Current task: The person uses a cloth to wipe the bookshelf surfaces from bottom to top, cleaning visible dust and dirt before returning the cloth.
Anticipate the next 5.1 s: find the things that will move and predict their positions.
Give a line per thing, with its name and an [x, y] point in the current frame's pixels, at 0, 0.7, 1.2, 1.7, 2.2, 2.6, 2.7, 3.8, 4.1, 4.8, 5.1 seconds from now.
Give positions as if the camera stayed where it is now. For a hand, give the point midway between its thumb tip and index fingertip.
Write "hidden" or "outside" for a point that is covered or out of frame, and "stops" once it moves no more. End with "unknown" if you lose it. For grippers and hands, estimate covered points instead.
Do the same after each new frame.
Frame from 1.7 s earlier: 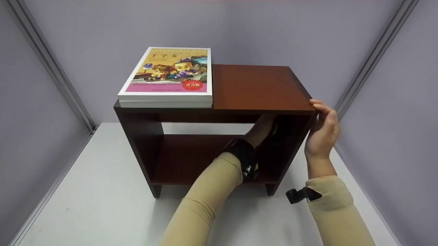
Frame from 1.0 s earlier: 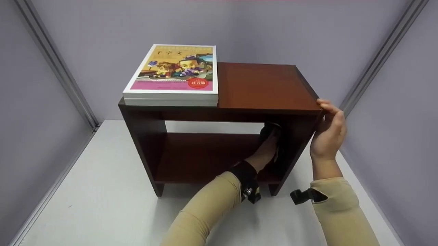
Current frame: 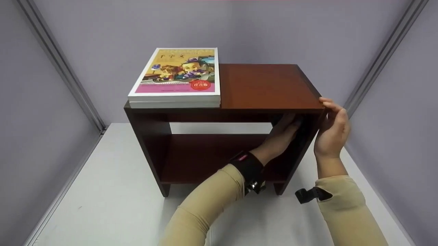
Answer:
dark gray and yellow cloth: [293, 131] [284, 130] [277, 139] [275, 137] [273, 134] [279, 134] [286, 135] [287, 125] [284, 127] [275, 134] [274, 140]
left hand: [299, 114] [293, 113] [284, 134] [279, 129] [277, 127] [286, 130] [291, 127] [296, 113] [289, 116] [284, 136] [285, 140]

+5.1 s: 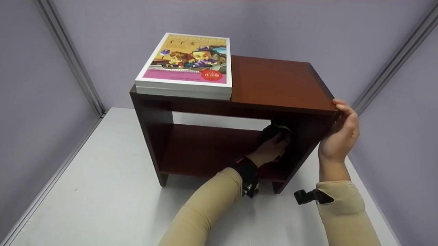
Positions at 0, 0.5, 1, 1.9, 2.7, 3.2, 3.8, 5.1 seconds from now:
dark gray and yellow cloth: [278, 138] [293, 156] [298, 132] [230, 115] [191, 112] [194, 113] [195, 113] [261, 122]
left hand: [289, 139] [300, 149] [304, 124] [239, 109] [194, 106] [196, 103] [199, 106] [278, 116]

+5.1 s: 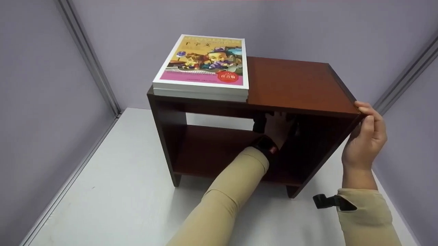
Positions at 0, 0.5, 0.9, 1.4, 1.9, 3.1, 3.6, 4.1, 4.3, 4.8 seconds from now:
dark gray and yellow cloth: [275, 124] [245, 122] [214, 120] [214, 119] [215, 116] [275, 124] [258, 122] [225, 119] [208, 117] [205, 115]
left hand: [293, 117] [256, 124] [224, 120] [224, 121] [230, 122] [293, 122] [269, 120] [232, 118] [216, 114] [219, 110]

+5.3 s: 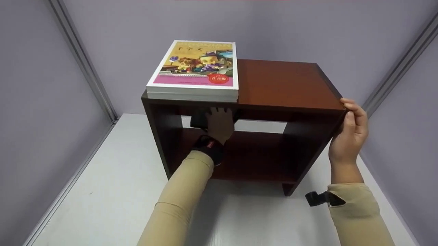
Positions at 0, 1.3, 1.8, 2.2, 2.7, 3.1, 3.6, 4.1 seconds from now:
dark gray and yellow cloth: [214, 119] [260, 124] [220, 122] [201, 119] [214, 119] [245, 121] [271, 123] [252, 123]
left hand: [231, 115] [273, 119] [232, 123] [209, 115] [227, 117] [261, 121] [287, 121] [262, 123]

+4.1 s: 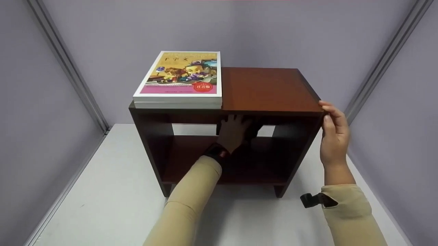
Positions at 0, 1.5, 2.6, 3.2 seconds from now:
dark gray and yellow cloth: [241, 128] [227, 152] [312, 45] [263, 107]
left hand: [250, 127] [217, 148] [165, 111] [175, 103]
right hand: [324, 111] [245, 161] [312, 69] [239, 103]

